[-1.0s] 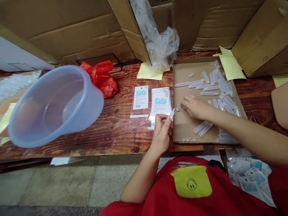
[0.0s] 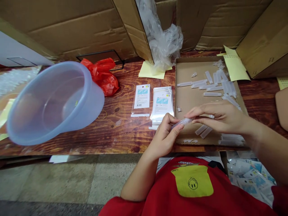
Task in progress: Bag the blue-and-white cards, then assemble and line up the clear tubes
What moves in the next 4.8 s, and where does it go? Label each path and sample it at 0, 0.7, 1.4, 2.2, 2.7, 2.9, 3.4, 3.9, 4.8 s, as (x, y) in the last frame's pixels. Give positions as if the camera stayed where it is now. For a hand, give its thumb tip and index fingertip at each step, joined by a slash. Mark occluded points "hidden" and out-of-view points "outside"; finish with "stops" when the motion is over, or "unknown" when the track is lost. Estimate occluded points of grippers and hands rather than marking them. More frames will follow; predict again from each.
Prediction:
clear plastic tube: (181, 123) (187, 129) hidden hidden (189, 129) stops
clear plastic tube: hidden hidden (191, 115) (211, 109) (205, 127) (204, 130) (201, 133) (170, 118) (166, 121)
left hand: (182, 124)/(177, 125) (188, 131)/(184, 129) (184, 127)/(187, 124) (185, 138)/(192, 136) (195, 119)/(179, 117) (195, 120)/(189, 113) (192, 122)/(190, 121) (164, 109)/(172, 107) (174, 122)/(172, 115)
right hand: (195, 118)/(188, 120) (193, 123)/(198, 127) (196, 114)/(202, 117) (209, 110)/(207, 106) (207, 132)/(206, 124) (203, 134)/(205, 126) (199, 134)/(201, 127) (189, 114)/(188, 117) (187, 112)/(190, 112)

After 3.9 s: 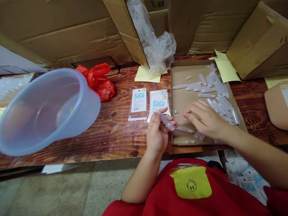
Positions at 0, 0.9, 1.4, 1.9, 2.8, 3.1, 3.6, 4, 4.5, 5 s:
clear plastic tube: (184, 130) (184, 130) (184, 130) (184, 130) (184, 130) (184, 130) (182, 129) (187, 124) (182, 109) (182, 109)
clear plastic tube: (166, 121) (163, 124) (167, 125) (175, 131) (184, 130) (220, 131) hidden hidden hidden hidden
clear plastic tube: hidden hidden hidden hidden (211, 106) (211, 106) (212, 104) (210, 97) (196, 124) (188, 133)
left hand: (159, 113)/(167, 110) (170, 125)/(168, 118) (168, 126)/(164, 127) (178, 132)/(172, 132) (189, 132)/(180, 134) (193, 133)/(191, 126) (185, 141)/(188, 144) (188, 135)/(194, 134) (190, 123)/(185, 118) (182, 124)/(179, 128)
right hand: (184, 116)/(183, 119) (183, 114)/(186, 114) (193, 112)/(190, 109) (186, 129)/(180, 128) (188, 123)/(191, 127) (227, 122)/(226, 126) (213, 107)/(214, 105) (205, 101)/(209, 99) (207, 134)/(203, 124) (192, 141)/(192, 138)

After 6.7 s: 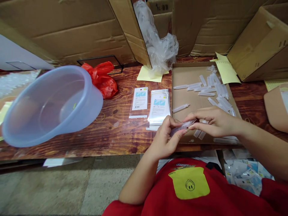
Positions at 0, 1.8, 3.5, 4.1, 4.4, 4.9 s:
clear plastic tube: (181, 127) (183, 113) hidden (180, 111) stops
clear plastic tube: (180, 87) (180, 87) (186, 114) (176, 104) (174, 103) (182, 108)
left hand: (184, 131)/(178, 129) (186, 116)/(183, 116) unknown
right hand: (191, 127)/(182, 125) (200, 124)/(195, 128) (196, 105)/(195, 105) (197, 63)/(203, 66) (190, 83)/(189, 79) (190, 105)/(186, 105)

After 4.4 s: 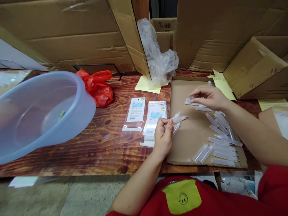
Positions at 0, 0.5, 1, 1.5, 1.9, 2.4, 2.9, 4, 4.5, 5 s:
clear plastic tube: (172, 119) (182, 127) (182, 129) (182, 132) (179, 115) hidden hidden hidden hidden hidden
clear plastic tube: hidden hidden (192, 100) (192, 100) (192, 100) (192, 100) (194, 99) (188, 135) (175, 124) (176, 122)
short clear plastic tube: hidden hidden hidden hidden (192, 103) (192, 103) (188, 95) (175, 94) stops
left hand: (172, 121)/(169, 127) (182, 128)/(174, 131) (183, 129)/(176, 132) (184, 134)/(178, 135) (177, 121)/(177, 117) (187, 109)/(184, 107) (191, 105)/(189, 103) (193, 139)/(185, 137) (174, 125)/(171, 125) (175, 124)/(170, 127)
right hand: (189, 100)/(189, 96) (189, 126)/(186, 125) (188, 125)/(191, 129) (185, 126)/(189, 130) (190, 135)/(190, 134) (188, 161)/(187, 161) (220, 138)/(216, 138) (202, 131)/(197, 131) (206, 84)/(208, 84) (193, 110)/(191, 106)

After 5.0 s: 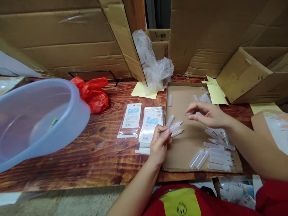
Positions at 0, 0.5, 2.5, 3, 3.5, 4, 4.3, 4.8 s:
clear plastic tube: (171, 128) (178, 137) (182, 140) (179, 127) (178, 126) (180, 128) (179, 128) (178, 126)
left hand: (170, 131)/(166, 133) (178, 138)/(173, 137) (180, 142)/(178, 141) (178, 127)/(175, 125) (177, 127)/(175, 127) (179, 130)/(178, 129) (180, 130)/(177, 130) (179, 127)/(176, 126)
right hand: (187, 116)/(185, 112) (185, 131)/(188, 138) (200, 148)/(198, 143) unknown

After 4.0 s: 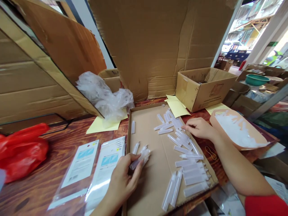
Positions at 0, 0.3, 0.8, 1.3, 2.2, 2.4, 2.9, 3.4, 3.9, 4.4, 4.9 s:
clear plastic tube: (140, 159) (140, 159) (138, 157) (135, 151) (136, 152) (136, 152) (136, 152) (136, 151) (136, 153) (137, 150) (138, 157)
yellow paper sheet: (177, 107) (177, 107) (177, 107) (177, 107) (179, 102) (179, 108) (178, 111) (178, 112) (179, 114) (172, 121) (172, 121)
left hand: (141, 161)/(140, 160) (141, 160)/(140, 161) (140, 157)/(139, 157) (135, 152)/(135, 149) (136, 153)/(135, 150) (136, 153)/(135, 150) (134, 155)/(135, 153) (134, 155)/(136, 153) (135, 155)/(136, 154) (135, 154)/(135, 152) (136, 160)/(136, 158)
right hand: (182, 127)/(192, 133) (186, 134)/(193, 137) (189, 134)/(189, 133) (184, 123)/(184, 122) (182, 107)/(186, 108) (183, 116)/(188, 117) (168, 102)/(171, 99) (166, 108)/(165, 103) (167, 106)/(168, 102) (167, 113)/(168, 115) (168, 144)/(167, 143)

